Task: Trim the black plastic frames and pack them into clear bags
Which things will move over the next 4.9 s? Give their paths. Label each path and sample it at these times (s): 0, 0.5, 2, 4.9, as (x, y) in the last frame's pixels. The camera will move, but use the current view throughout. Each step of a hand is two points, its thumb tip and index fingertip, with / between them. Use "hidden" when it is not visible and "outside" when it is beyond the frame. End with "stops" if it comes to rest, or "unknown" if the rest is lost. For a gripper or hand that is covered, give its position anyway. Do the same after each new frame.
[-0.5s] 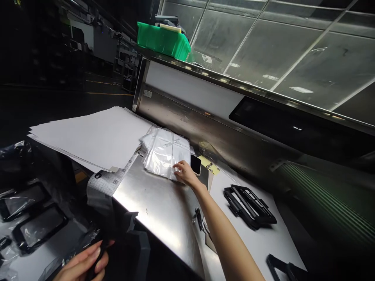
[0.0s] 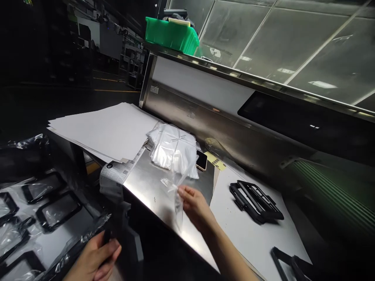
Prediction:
black plastic frame: (114, 238) outside outside (65, 244)
clear plastic bag: (178, 191) (159, 228) outside (65, 244)
left hand: (121, 232)/(121, 236) (139, 278)/(127, 280) outside (76, 244)/(77, 236)
right hand: (174, 186)/(171, 190) outside outside (125, 194)/(121, 190)

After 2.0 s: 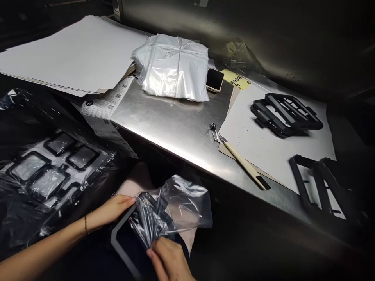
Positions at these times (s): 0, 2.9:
black plastic frame: (138, 234) (97, 178)
clear plastic bag: (173, 207) (97, 178)
left hand: (139, 200)/(135, 213) (105, 178)/(104, 173)
right hand: (149, 253)/(150, 261) (100, 124)/(97, 122)

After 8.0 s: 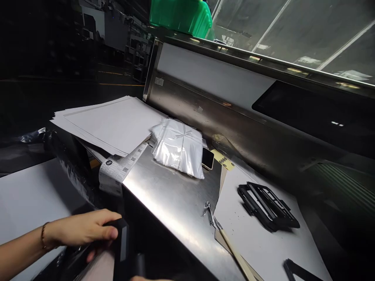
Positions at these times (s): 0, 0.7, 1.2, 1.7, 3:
black plastic frame: (126, 250) (112, 246) outside outside outside
clear plastic bag: hidden (176, 150) (149, 240) outside outside
left hand: (116, 229)/(116, 232) (97, 219)/(89, 249) (132, 262)/(123, 270) (86, 277)/outside (123, 274)/outside
right hand: outside/(124, 271) (181, 161)/(180, 159) outside outside outside

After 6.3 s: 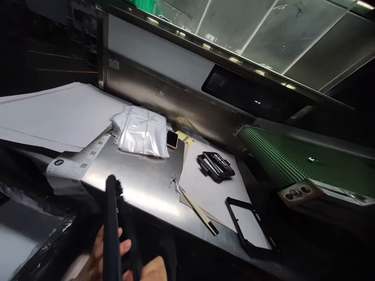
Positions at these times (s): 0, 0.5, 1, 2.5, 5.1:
black plastic frame: hidden (94, 259) (103, 263) outside outside
cream-handled craft knife: (198, 211) (198, 211) (198, 211) (173, 277) outside

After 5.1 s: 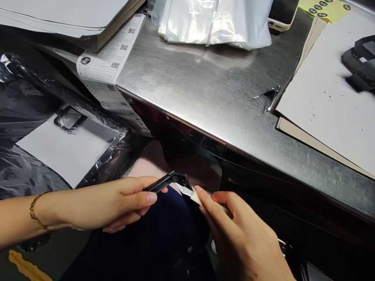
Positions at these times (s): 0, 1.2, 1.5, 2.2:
black plastic frame: (176, 211) (172, 215) (173, 215) (174, 222)
cream-handled craft knife: (226, 215) (217, 218) (218, 216) (268, 222)
left hand: (160, 194)/(157, 206) (158, 197)/(156, 206) (161, 196)/(159, 204) (164, 197)/(170, 202)
right hand: (209, 217)/(197, 189) (201, 215)/(194, 192) (201, 209)/(194, 191) (238, 213)/(221, 189)

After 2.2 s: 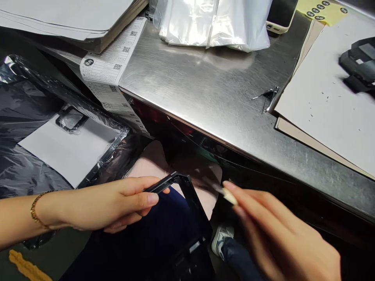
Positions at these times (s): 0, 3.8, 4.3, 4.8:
black plastic frame: (176, 219) hidden (182, 213) (174, 206)
cream-handled craft knife: (267, 219) (279, 212) (334, 147) (334, 147)
right hand: (238, 210)/(221, 187) (261, 205)/(239, 182) (247, 174)/(232, 163) (183, 176)/(179, 174)

